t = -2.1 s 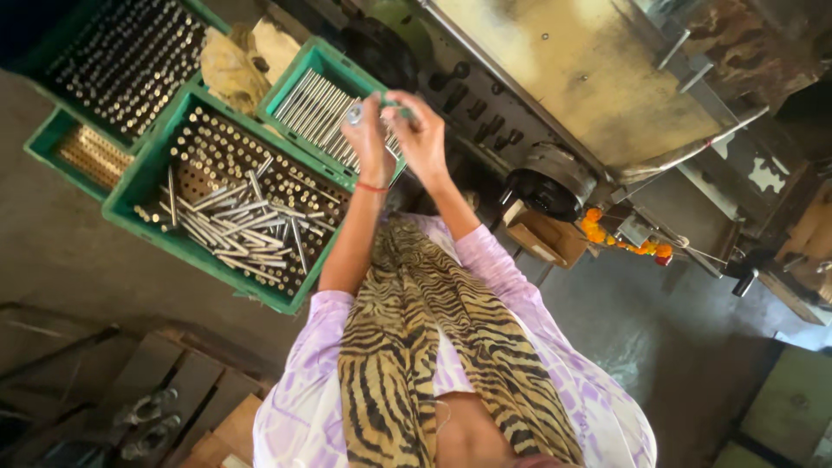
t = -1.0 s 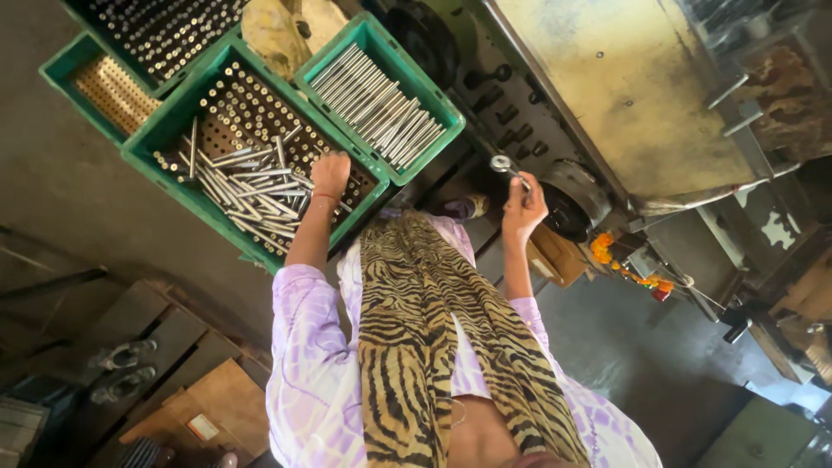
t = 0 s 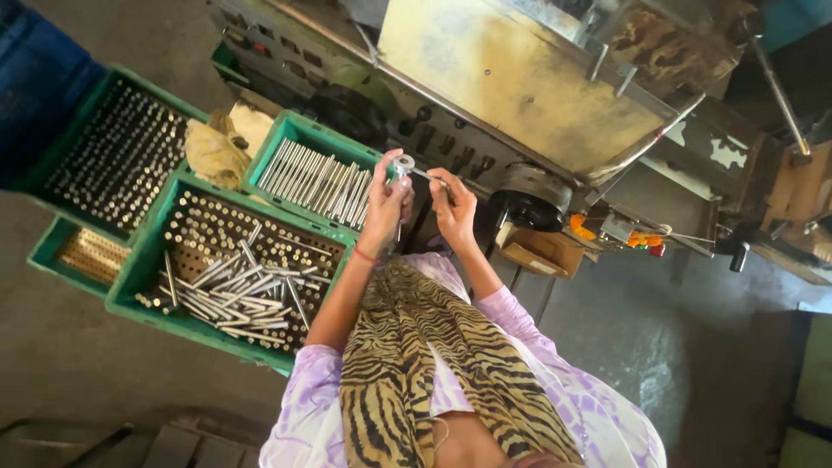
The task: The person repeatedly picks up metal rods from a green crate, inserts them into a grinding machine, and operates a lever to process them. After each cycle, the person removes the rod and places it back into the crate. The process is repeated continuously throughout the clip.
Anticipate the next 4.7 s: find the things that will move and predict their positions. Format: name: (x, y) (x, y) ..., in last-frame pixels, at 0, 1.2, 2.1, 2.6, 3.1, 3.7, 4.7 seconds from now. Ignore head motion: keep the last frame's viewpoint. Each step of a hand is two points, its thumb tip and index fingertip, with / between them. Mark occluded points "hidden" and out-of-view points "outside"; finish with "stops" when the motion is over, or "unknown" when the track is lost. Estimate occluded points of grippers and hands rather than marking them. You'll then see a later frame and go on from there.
steel tailstock lever: (783, 97) (783, 97) (783, 97) (783, 97) (783, 97) (776, 77) (777, 76)
metal ring drive dog: (404, 164) (435, 178) (467, 161) (520, 103) outside outside outside
small metal key wrench: (434, 181) (459, 194) (492, 189) (527, 143) hidden hidden hidden
steel rod: (398, 208) (421, 194) (437, 203) (484, 136) (575, 26) outside outside
left hand: (407, 184)/(401, 157) (454, 189)/(447, 178) (481, 173)/(475, 165) (526, 115)/(524, 114) outside outside outside
right hand: (434, 182)/(433, 173) (464, 198)/(466, 191) (493, 203)/(488, 204) (529, 165)/(525, 166) (807, 38)/(802, 45) outside/(817, 98) outside/(824, 98)

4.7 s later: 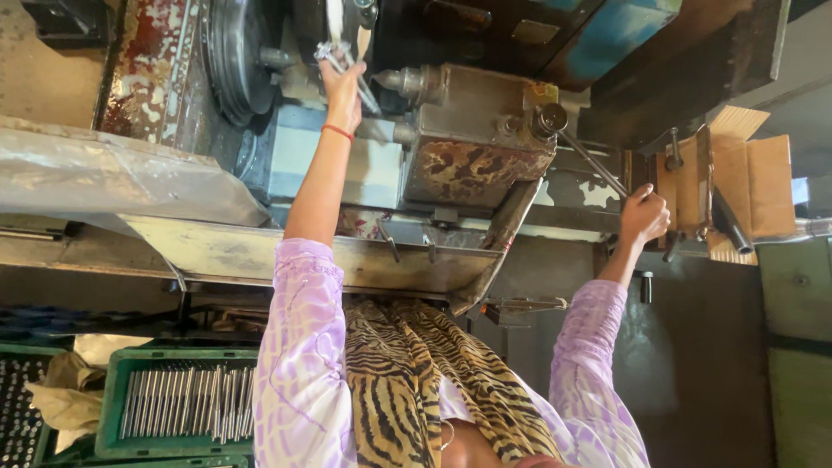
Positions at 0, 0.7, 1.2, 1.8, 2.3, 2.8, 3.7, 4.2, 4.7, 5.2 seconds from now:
steel tailstock lever: (597, 165) (596, 164) (590, 171) (604, 186) stops
metal ring drive dog: (324, 53) (313, 63) (298, 64) (291, 79) hidden hidden hidden hidden hidden hidden
metal ring drive dog: (341, 48) (302, 71) (287, 75) (301, 88) (240, 281) (176, 397) (146, 457) (169, 390) (296, 396) (286, 412)
small metal key wrench: hidden hidden hidden hidden hidden (168, 465) outside outside (294, 461) outside
steel rod: (351, 83) (346, 75) (335, 71) (332, 74) (332, 74) hidden hidden hidden hidden hidden
steel rod: (360, 81) (336, 84) (325, 82) (311, 108) (238, 292) (173, 412) outside (197, 435) hidden hidden
left hand: (366, 52)/(336, 28) (349, 60)/(318, 51) (328, 51)/(295, 47) (329, 107)/(320, 107) (241, 314)/(218, 323) (157, 434)/(159, 458) outside outside outside outside
right hand: (651, 174)/(643, 194) (653, 174)/(644, 195) (636, 186)/(630, 204) (524, 317)/(520, 320) (459, 330)/(455, 330) (169, 454)/(174, 465) outside outside (291, 463)/(290, 452) outside/(281, 465)

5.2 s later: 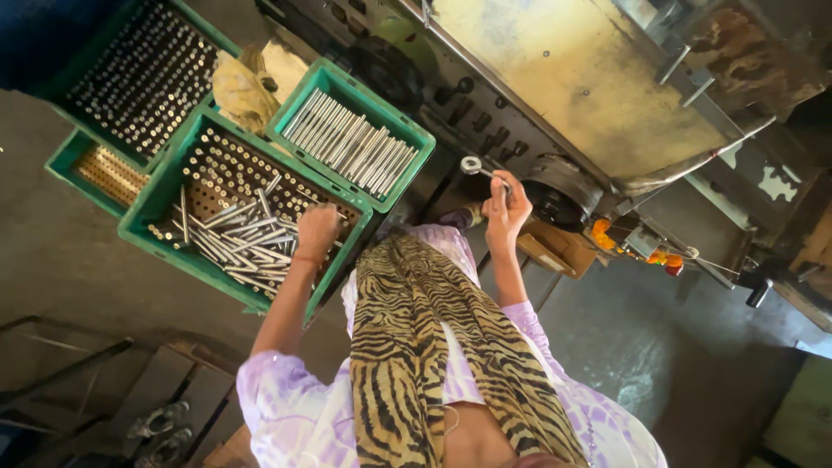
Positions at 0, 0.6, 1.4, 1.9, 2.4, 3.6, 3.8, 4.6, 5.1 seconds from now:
metal ring drive dog: (471, 165) (432, 149) (447, 154) (459, 162) (468, 173) (461, 186) (457, 174) (509, 62) outside
small metal key wrench: (498, 181) (459, 162) (477, 172) (489, 180) (497, 190) (486, 211) (482, 197) (739, 157) hidden
steel rod: (328, 237) (422, 193) (421, 194) (446, 178) (453, 188) (450, 211) (436, 214) (513, 73) outside
left hand: (343, 215)/(333, 211) (438, 158)/(436, 138) (467, 164)/(462, 161) (483, 172)/(475, 159) (493, 187)/(486, 178) (481, 192)/(476, 191) (469, 180)/(468, 180) (523, 77)/(517, 55) outside
right hand: (496, 179)/(495, 174) (463, 164)/(460, 155) (476, 174)/(484, 172) (488, 184)/(493, 175) (496, 196)/(501, 187) (495, 223)/(488, 229) (488, 207)/(483, 217) (735, 137)/(730, 147) outside

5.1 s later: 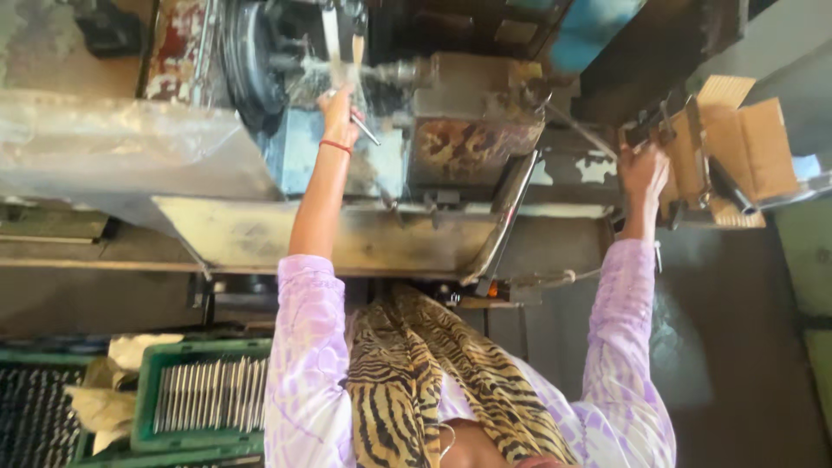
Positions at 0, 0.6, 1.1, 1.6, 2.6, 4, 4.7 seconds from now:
steel tailstock lever: (585, 133) (588, 130) (587, 127) (584, 129) (585, 126) (595, 149) (595, 149)
metal ring drive dog: (308, 65) (308, 65) (308, 65) (308, 65) (321, 53) (291, 50) (228, 325)
metal ring drive dog: (330, 95) (325, 72) (325, 71) (324, 66) (334, 43) (299, 23) hidden
steel rod: (341, 69) (341, 69) (341, 69) (340, 65) (350, 70) (323, 85) (227, 331)
steel rod: (358, 125) (353, 99) (353, 100) (350, 94) (364, 60) (341, 55) hidden
left hand: (352, 69)/(340, 78) (341, 52)/(333, 50) (338, 52)/(340, 51) (334, 46)/(326, 42) (357, 36)/(335, 30) (323, 47)/(311, 58) (236, 330)/(224, 339)
right hand: (621, 139)/(648, 130) (633, 123)/(627, 147) (634, 123)/(629, 143) (633, 124)/(628, 145) (637, 119)/(631, 145) (540, 279)/(536, 287) (389, 316)/(384, 311)

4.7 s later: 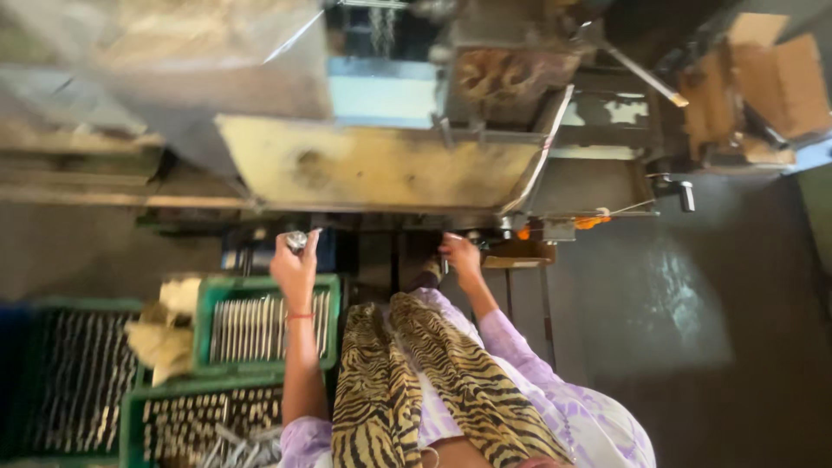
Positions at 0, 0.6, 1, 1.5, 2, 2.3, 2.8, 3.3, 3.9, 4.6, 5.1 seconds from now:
metal ring drive dog: (296, 241) (242, 343) (236, 357) (261, 316) (350, 310) (349, 320) (313, 334) (327, 332) (354, 342) (346, 332) (349, 325)
small metal key wrench: hidden (276, 318) (269, 338) (300, 302) (381, 302) (378, 311) (348, 321) (361, 322) (378, 309) (381, 320) (379, 319)
steel rod: (296, 246) (244, 347) (240, 361) (282, 357) hidden hidden hidden hidden hidden hidden hidden
steel rod: hidden hidden hidden hidden hidden (288, 422) (315, 379) (333, 351) (355, 347) (353, 373) (358, 366)
left hand: (314, 231)/(303, 241) (250, 316)/(257, 339) (234, 331)/(248, 344) (283, 350)/(283, 347) (300, 399)/(298, 399) (305, 397)/(308, 397) (288, 354)/(288, 333) (341, 331)/(324, 317) (369, 332)/(356, 328) (363, 328)/(358, 341) (359, 319)/(362, 332)
right hand: (447, 229)/(441, 227) (265, 310)/(270, 320) (250, 339)/(247, 335) (294, 303)/(292, 294) (377, 305)/(376, 296) (376, 315)/(375, 307) (346, 327)/(342, 318) (367, 327)/(361, 318) (388, 293)/(389, 314) (384, 318)/(384, 313) (390, 321)/(391, 316)

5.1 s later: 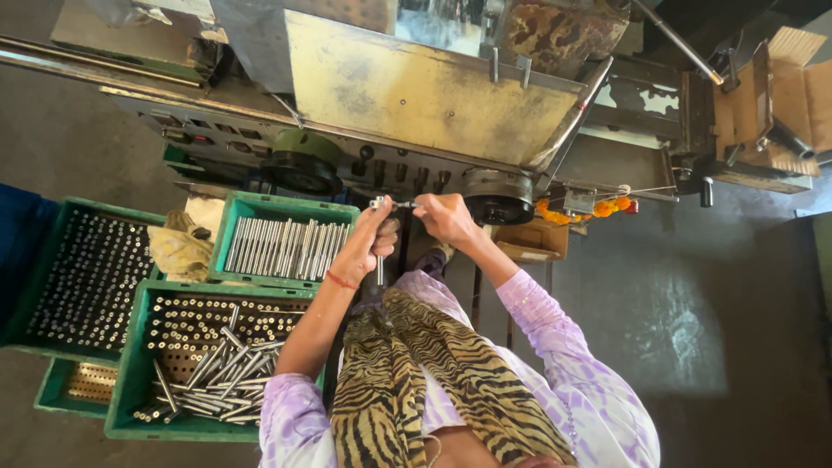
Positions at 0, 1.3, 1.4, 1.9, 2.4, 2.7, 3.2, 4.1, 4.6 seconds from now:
steel tailstock lever: (679, 42) (679, 42) (679, 42) (679, 42) (679, 42) (679, 42) (679, 42) (675, 12) (670, 17)
metal ring drive dog: (378, 203) (397, 207) (400, 209) (399, 208) (385, 198) (324, 195) (420, 34) outside outside
small metal key wrench: (407, 205) (429, 223) (425, 227) (434, 223) (417, 215) (464, 193) hidden hidden hidden
steel rod: (380, 247) (386, 247) (387, 248) (393, 240) (377, 243) (330, 233) (429, 39) outside outside
left hand: (388, 200)/(389, 216) (411, 214)/(411, 219) (412, 214)/(415, 217) (416, 211)/(413, 215) (391, 199)/(396, 200) (340, 193)/(334, 193) (438, 40)/(430, 29) outside outside
right hand: (416, 211)/(419, 203) (422, 233)/(428, 234) (426, 240)/(429, 242) (436, 237)/(434, 238) (413, 225)/(428, 227) (452, 190)/(463, 197) (573, 59)/(585, 73) outside/(716, 26) (721, 5)/(710, 33)

